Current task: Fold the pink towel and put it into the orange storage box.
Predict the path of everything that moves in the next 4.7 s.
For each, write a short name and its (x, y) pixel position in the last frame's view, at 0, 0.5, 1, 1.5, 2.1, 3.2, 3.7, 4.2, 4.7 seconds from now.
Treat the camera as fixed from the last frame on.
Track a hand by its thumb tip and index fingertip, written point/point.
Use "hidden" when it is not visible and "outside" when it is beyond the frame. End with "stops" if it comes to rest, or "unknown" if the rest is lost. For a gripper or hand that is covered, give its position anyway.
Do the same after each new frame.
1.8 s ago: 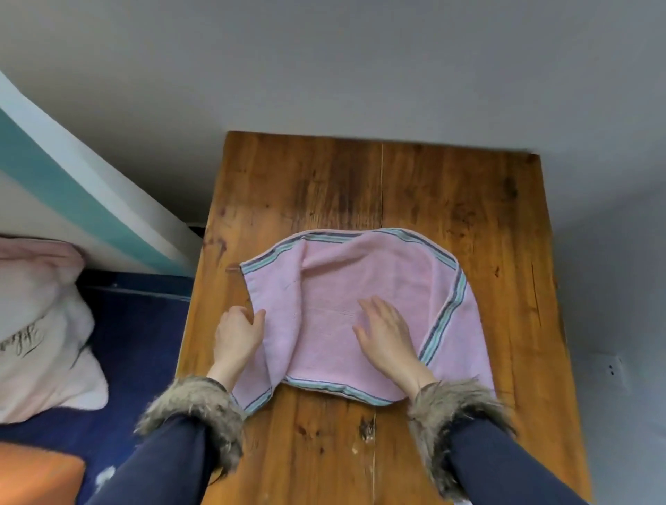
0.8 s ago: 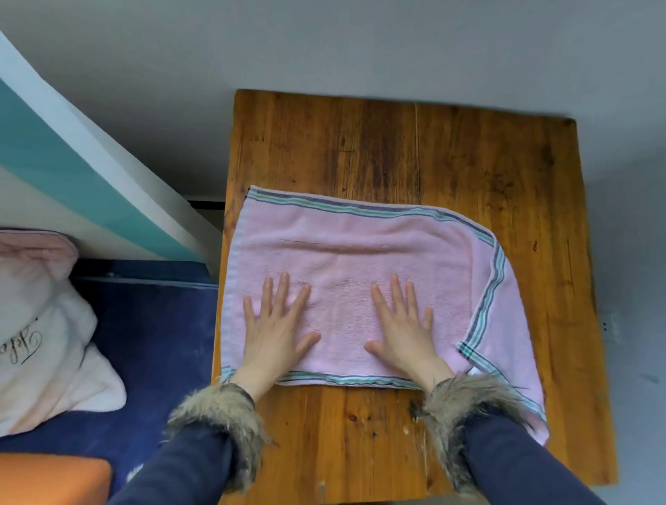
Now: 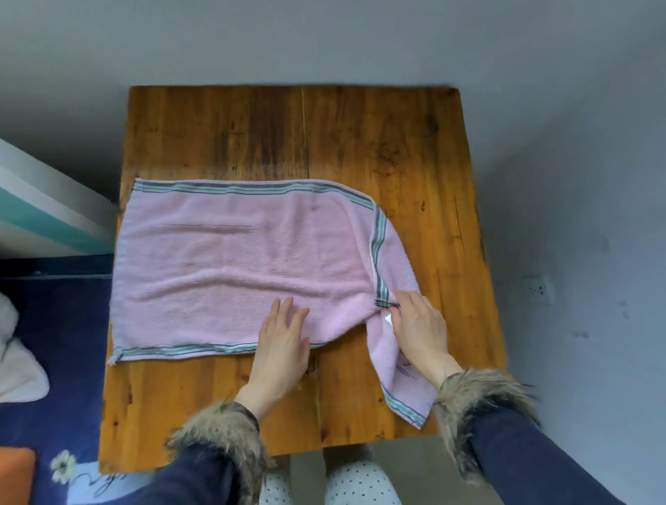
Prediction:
pink towel with striped edges: (276, 273) (313, 277) (311, 272) (321, 270) (319, 273) (190, 282) (213, 269) (284, 298) (299, 315)
left hand: (303, 334)/(304, 304) (416, 311)/(417, 303) (433, 364)/(440, 355) (441, 394)/(437, 372) (426, 309)/(430, 309) (99, 341)/(74, 324) (217, 338)/(174, 299) (218, 308)/(234, 270) (185, 247)/(192, 220)
right hand: (395, 308)/(394, 293) (462, 279)/(461, 278) (447, 279)/(465, 254) (479, 247)/(483, 267) (478, 213)/(477, 217) (164, 206)/(176, 199) (254, 275)/(244, 231) (325, 345)/(335, 315) (354, 209)/(359, 206)

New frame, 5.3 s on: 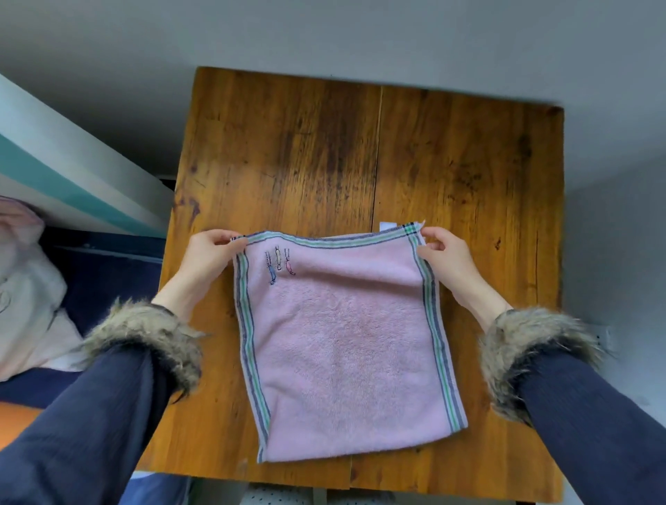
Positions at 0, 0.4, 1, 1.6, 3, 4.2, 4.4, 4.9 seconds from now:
pink towel with striped edges: (346, 344) (349, 348) (347, 345) (346, 353) (467, 143) (407, 26) (384, 158) (351, 324)
left hand: (245, 238)/(247, 240) (261, 285)/(263, 292) (256, 264)/(251, 262) (241, 260)/(237, 265) unknown
right hand: (418, 246)/(416, 229) (433, 249)/(429, 247) (407, 236)/(408, 243) (442, 242)/(440, 248) unknown

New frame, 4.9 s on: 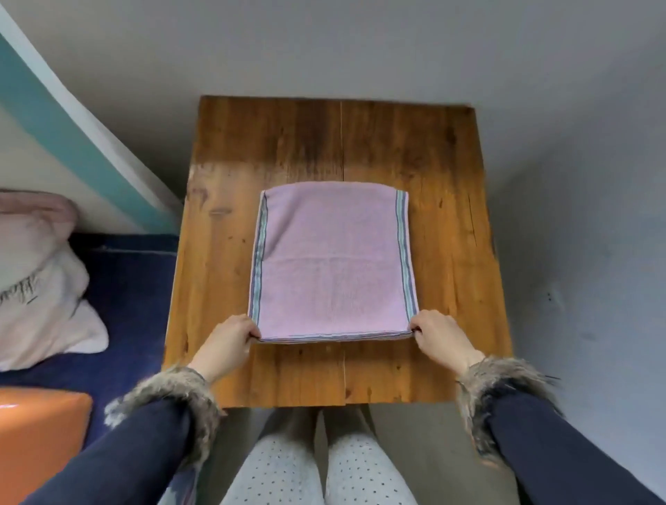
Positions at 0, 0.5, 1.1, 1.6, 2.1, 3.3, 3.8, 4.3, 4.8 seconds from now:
pink towel with striped edges: (333, 262) (333, 277) (333, 277) (330, 273) (331, 273) (333, 277) (334, 279) (335, 285) (334, 285)
left hand: (251, 335)/(260, 334) (263, 347)/(269, 340) (250, 214)/(264, 190) (262, 209)/(266, 203) (251, 196)/(252, 194) (258, 340)/(254, 351) (258, 351)/(258, 354) (252, 362)/(250, 361) (262, 360)/(253, 362)
right hand: (419, 323)/(407, 323) (380, 304)/(379, 301) (312, 247)/(321, 221) (313, 246)/(323, 225) (313, 247)/(322, 224) (412, 349)/(421, 352) (408, 347)/(407, 354) (417, 362)/(419, 365) (407, 360)/(409, 359)

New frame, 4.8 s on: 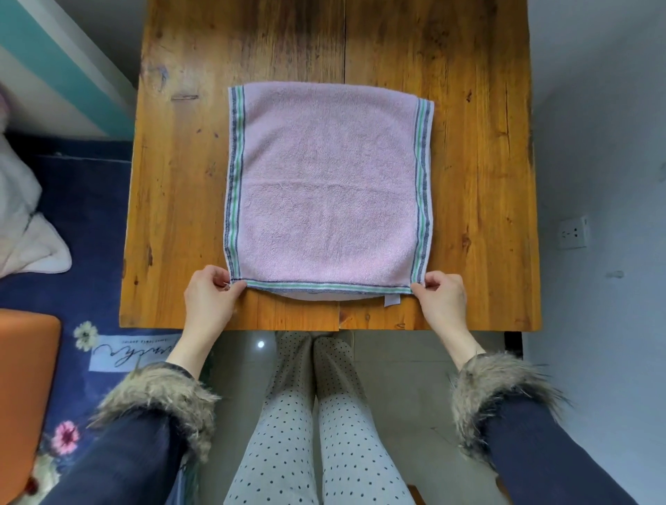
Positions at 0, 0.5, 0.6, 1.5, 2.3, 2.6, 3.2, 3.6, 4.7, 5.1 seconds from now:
pink towel with striped edges: (329, 192) (329, 193) (329, 194) (332, 193) (354, 89) (349, 3) (335, 60) (350, 164) (330, 116) (329, 125)
left hand: (241, 278)/(230, 280) (246, 278)/(234, 278) (245, 279)/(234, 278) (236, 273)/(232, 273) outside outside unknown
right hand: (414, 284)/(415, 283) (407, 283)/(413, 289) (403, 282)/(411, 294) (436, 266)/(434, 266) outside outside outside outside outside/(434, 7) (422, 4)/(424, 10)

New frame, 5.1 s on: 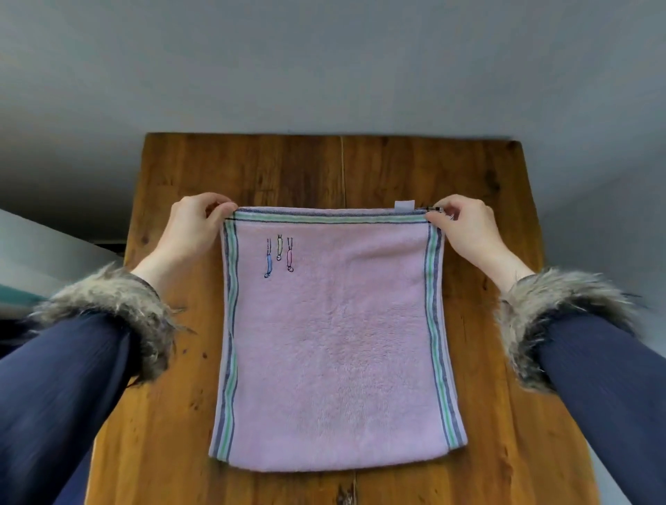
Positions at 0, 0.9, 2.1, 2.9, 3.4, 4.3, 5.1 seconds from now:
pink towel with striped edges: (335, 335) (344, 398) (339, 397) (341, 389) (343, 387) (408, 404) (423, 393)
left hand: (231, 200)/(233, 201) (206, 412)/(204, 401) (230, 480)/(222, 472) (263, 365)/(251, 326) (233, 376)/(220, 377) (406, 377)/(401, 376) (411, 362)/(422, 342)
right hand: (429, 207)/(430, 205) (482, 395)/(481, 388) (455, 458)/(457, 455) (381, 355)/(397, 316) (315, 402)/(326, 359) (460, 413)/(444, 402) (454, 393)/(452, 389)

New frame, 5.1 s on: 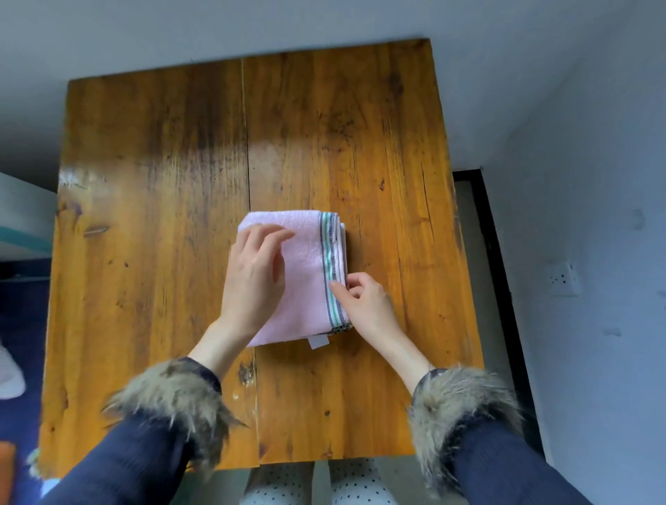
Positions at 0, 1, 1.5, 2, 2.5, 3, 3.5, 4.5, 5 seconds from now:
pink towel with striped edges: (296, 277) (297, 277) (292, 280) (291, 325) (111, 452) outside outside outside outside
left hand: (274, 246)/(287, 229) (302, 274)/(299, 241) (243, 277)/(228, 261) (256, 324)/(245, 311) (40, 491)/(28, 455) outside outside outside outside
right hand: (330, 278)/(337, 279) (313, 261)/(318, 231) (336, 267)/(356, 260) (325, 301)/(323, 303) (153, 400)/(162, 398) outside outside outside outside

